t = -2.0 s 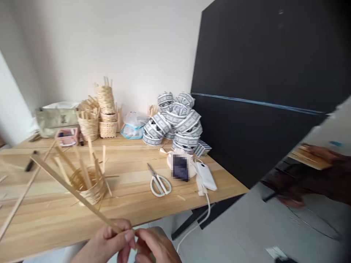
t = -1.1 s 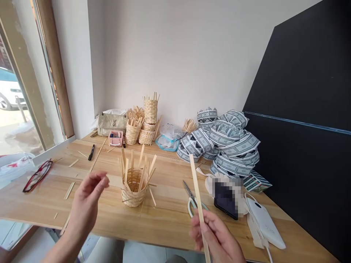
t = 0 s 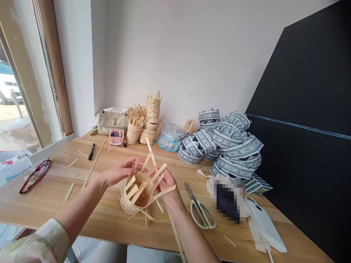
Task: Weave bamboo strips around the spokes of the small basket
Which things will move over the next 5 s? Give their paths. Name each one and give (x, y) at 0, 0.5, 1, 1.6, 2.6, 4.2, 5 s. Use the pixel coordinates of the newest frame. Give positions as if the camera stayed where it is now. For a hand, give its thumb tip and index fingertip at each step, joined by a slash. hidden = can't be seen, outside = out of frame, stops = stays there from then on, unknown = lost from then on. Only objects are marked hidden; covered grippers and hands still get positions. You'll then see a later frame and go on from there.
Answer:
small woven bamboo basket with upright spokes: (137, 194) (137, 205) (139, 204) (139, 208) (145, 211) (147, 216) (141, 217)
long thin bamboo strip: (173, 223) (188, 191) (203, 189) (207, 181) (175, 170) (170, 204) (168, 208)
left hand: (139, 171)/(143, 164) (140, 178)/(146, 173) (142, 175)/(148, 173) (144, 176)/(149, 176) (140, 183)/(153, 182) (149, 180)/(150, 187) unknown
right hand: (154, 174)/(154, 168) (175, 169)/(173, 172) (175, 163)/(177, 159) (157, 177)/(161, 172) (167, 160)/(161, 165) (175, 208)/(169, 214) (171, 212)/(167, 217)

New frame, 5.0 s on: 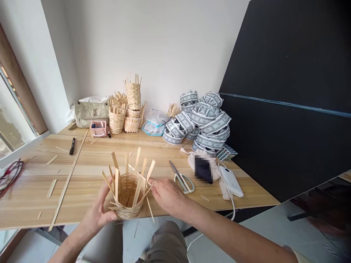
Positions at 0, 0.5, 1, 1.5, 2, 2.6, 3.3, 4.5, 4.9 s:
small woven bamboo basket with upright spokes: (129, 197) (136, 189) (138, 182) (140, 160) (138, 152) (139, 161) (142, 171) stops
long thin bamboo strip: (152, 183) (192, 227) (184, 230) (192, 220) (167, 206) (95, 197) (96, 207) (79, 186) (89, 184)
right hand: (155, 186)/(151, 191) (158, 184)/(158, 192) (155, 180)/(156, 185) (159, 157)/(154, 163) (155, 157)/(148, 150) (134, 178)/(125, 166) (154, 168)/(154, 169) (149, 172)/(149, 176) (147, 172)/(152, 178)

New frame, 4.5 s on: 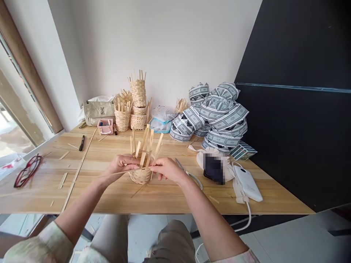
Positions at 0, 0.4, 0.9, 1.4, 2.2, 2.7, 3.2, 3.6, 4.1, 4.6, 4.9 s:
long thin bamboo strip: (82, 180) (93, 179) (87, 183) (75, 171) (80, 180) (99, 191) (83, 206) (78, 207) (92, 215) (107, 187) (106, 192)
left hand: (139, 167)/(142, 166) (141, 166)/(141, 168) (139, 164)/(138, 168) (135, 167)/(137, 153) (137, 167)/(136, 163) (143, 172)/(139, 165) (143, 175)/(142, 166) (134, 172)/(140, 170) (139, 168)/(143, 160) (143, 167)/(147, 163) (144, 167)/(137, 170)
right hand: (151, 169)/(151, 173) (150, 169)/(154, 175) (150, 170)/(155, 175) (154, 170)/(156, 176) (165, 164)/(159, 161) (157, 174)/(152, 166) (149, 176)/(144, 177) (147, 177)/(144, 180) (147, 178)/(143, 179) (144, 177)/(142, 178) (142, 180)/(143, 178)

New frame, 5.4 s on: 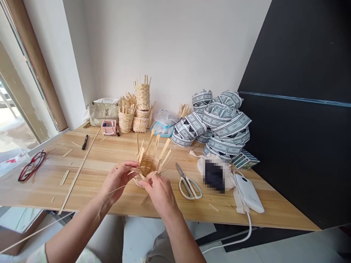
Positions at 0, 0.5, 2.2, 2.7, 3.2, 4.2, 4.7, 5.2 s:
long thin bamboo strip: (69, 215) (114, 149) (80, 161) (77, 174) (76, 182) (74, 202) (87, 218) (84, 223)
left hand: (132, 166)/(136, 165) (130, 180)/(136, 176) unknown
right hand: (141, 180)/(144, 179) (143, 174)/(146, 178) (148, 176)/(145, 183) (159, 173)/(153, 167) (158, 169)/(156, 162) (149, 177)/(149, 181) (143, 181)/(145, 182) (135, 185)/(145, 181)

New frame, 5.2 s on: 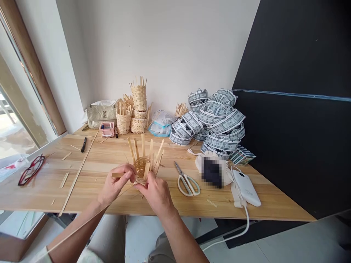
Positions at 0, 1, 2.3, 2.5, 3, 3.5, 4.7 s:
long thin bamboo strip: (85, 224) (84, 180) (97, 164) (100, 159) (86, 171) (89, 173) (113, 185)
left hand: (132, 173)/(134, 181) (121, 186)/(129, 177) (130, 171)/(129, 175) (132, 170)/(131, 166) (130, 168)/(130, 160) (135, 169)/(133, 157) (147, 176)/(148, 168)
right hand: (134, 184)/(144, 180) (142, 179)/(145, 181) (147, 177)/(145, 182) (146, 177)/(146, 182) (148, 179)/(145, 168) (155, 168)/(158, 156) (153, 177)/(146, 173)

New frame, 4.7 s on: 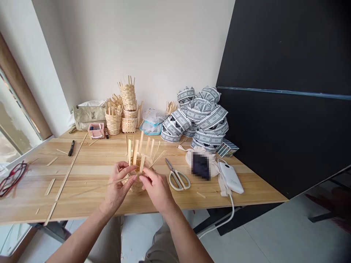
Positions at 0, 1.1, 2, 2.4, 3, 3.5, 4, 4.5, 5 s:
long thin bamboo strip: (101, 187) (69, 218) (78, 235) (115, 186) (102, 159) (93, 161) (91, 166) (95, 166) (92, 172)
left hand: (136, 175)/(138, 167) (127, 169)/(133, 157) (121, 169)/(125, 175) (120, 176)/(127, 173) (123, 177)/(129, 178) (130, 171)/(128, 173) (130, 171)/(129, 175) (127, 168)/(128, 170) (131, 171)/(133, 172)
right hand: (143, 175)/(136, 173) (139, 180)/(136, 185) (132, 186)/(134, 187) (135, 180)/(137, 187) (138, 178)/(140, 183) (142, 176)/(139, 179) (144, 174)/(142, 179) (141, 173)/(139, 173) (149, 166)/(148, 157)

